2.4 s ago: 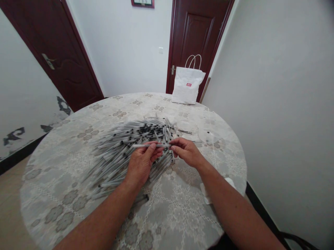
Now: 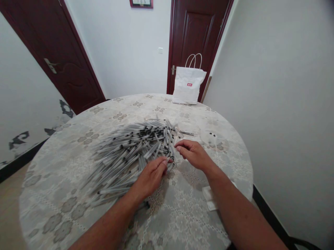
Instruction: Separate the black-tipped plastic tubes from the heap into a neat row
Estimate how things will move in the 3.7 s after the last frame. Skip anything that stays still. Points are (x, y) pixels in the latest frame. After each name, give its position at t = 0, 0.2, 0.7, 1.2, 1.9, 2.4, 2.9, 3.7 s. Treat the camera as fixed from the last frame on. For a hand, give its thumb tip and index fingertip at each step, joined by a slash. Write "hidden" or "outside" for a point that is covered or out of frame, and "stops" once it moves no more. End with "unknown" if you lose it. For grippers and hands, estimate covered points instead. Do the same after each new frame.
translucent pen tube: (168, 161) (164, 158) (161, 161) (156, 157) (155, 154) (157, 156) stops
thin ink refill: hidden hidden (169, 184) (168, 168) (186, 134) (186, 134) (188, 140) (186, 144)
left hand: (169, 161)/(173, 168) (167, 159)/(171, 159) (158, 152)/(160, 149) (152, 150)/(153, 148) (152, 150)/(152, 149) (155, 150)/(154, 149) stops
right hand: (179, 149)/(175, 149) (185, 144)/(182, 142) (193, 124)/(193, 118) (172, 177)/(174, 179) (193, 139)/(189, 136) (191, 142)/(191, 139) (192, 142)/(191, 140) (188, 143)/(191, 143)

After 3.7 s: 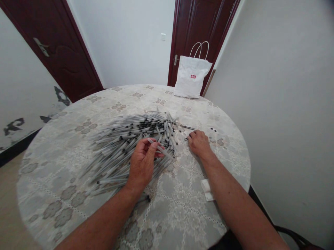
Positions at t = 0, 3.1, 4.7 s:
black-framed eyeglasses: hidden (158, 187) (78, 145)
left hand: (157, 143)/(156, 141) (106, 192)/(114, 187) (61, 154)/(59, 161)

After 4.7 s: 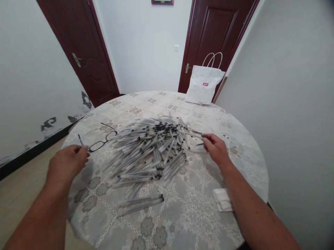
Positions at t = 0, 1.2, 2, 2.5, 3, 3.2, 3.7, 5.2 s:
translucent pen tube: (197, 136) (180, 144) (174, 138) (180, 146) (187, 145) (187, 146) (181, 145) (181, 147)
small black pen cap: hidden hidden hidden hidden (199, 138) (201, 140) (195, 146) (192, 148)
left hand: (91, 148)/(89, 153) (182, 142)/(181, 143) (180, 144)/(181, 151) (183, 148)/(186, 148) (186, 149)/(186, 150) (186, 149)/(186, 149) (181, 143)/(181, 143) (182, 145)/(181, 147)
right hand: (203, 138)/(201, 137) (188, 151)/(183, 148) (200, 143)/(196, 143) (211, 122)/(210, 116) (199, 141)/(198, 146) (199, 143)/(193, 139) (197, 144)/(192, 146) (195, 148)/(191, 150)

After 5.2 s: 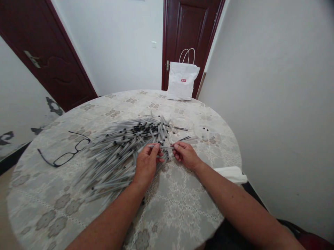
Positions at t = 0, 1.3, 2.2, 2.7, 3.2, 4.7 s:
translucent pen tube: (161, 147) (158, 145) (159, 145) (157, 144) (157, 145) (150, 143)
small black pen cap: (172, 146) (174, 146) (175, 147) (178, 145) (208, 125) hidden
left hand: (160, 145)/(161, 146) (155, 142)/(156, 144) (157, 142)/(158, 145) (152, 141)/(154, 143) (153, 142)/(154, 143) (147, 140)/(145, 137)
right hand: (175, 146)/(172, 148) (177, 148)/(175, 144) (175, 147)/(174, 150) (179, 145)/(179, 144) (208, 126)/(207, 119) (190, 136)/(189, 137)

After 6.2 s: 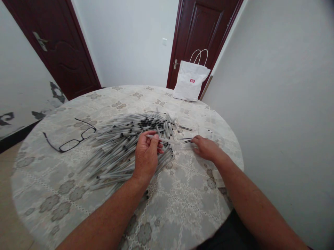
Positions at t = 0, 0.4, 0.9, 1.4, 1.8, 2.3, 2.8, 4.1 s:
translucent pen tube: (160, 138) (160, 138) (160, 139) (165, 140) (179, 152) (188, 145) hidden hidden
left hand: (158, 135)/(156, 133) (158, 136)/(155, 133) (159, 136)/(157, 134) (164, 137)/(163, 136) (178, 151)/(177, 150) (175, 154)/(176, 153) stops
right hand: (196, 149)/(191, 143) (191, 145)/(187, 142) (193, 143)/(191, 140) (196, 141)/(194, 137) (187, 156)/(183, 154) (198, 146)/(197, 146) (186, 146)/(185, 142) (185, 143)/(183, 140)

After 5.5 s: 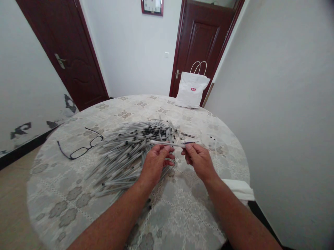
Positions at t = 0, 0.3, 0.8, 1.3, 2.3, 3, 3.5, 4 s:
translucent pen tube: (167, 144) (166, 147) (164, 148) (163, 148) (162, 147) (162, 147) (156, 146) (163, 148)
left hand: (169, 146)/(171, 146) (171, 147)/(170, 148) (170, 147)/(170, 149) (169, 147)/(169, 149) (169, 146)/(168, 147) (169, 146)/(168, 147) (160, 143)/(160, 147) (168, 146)/(168, 149)
right hand: (187, 145)/(183, 152) (183, 150)/(180, 161) (184, 151)/(182, 161) (186, 150)/(181, 159) (180, 154)/(178, 149) (181, 152)/(180, 151) (202, 141)/(200, 142) (183, 152)/(180, 148)

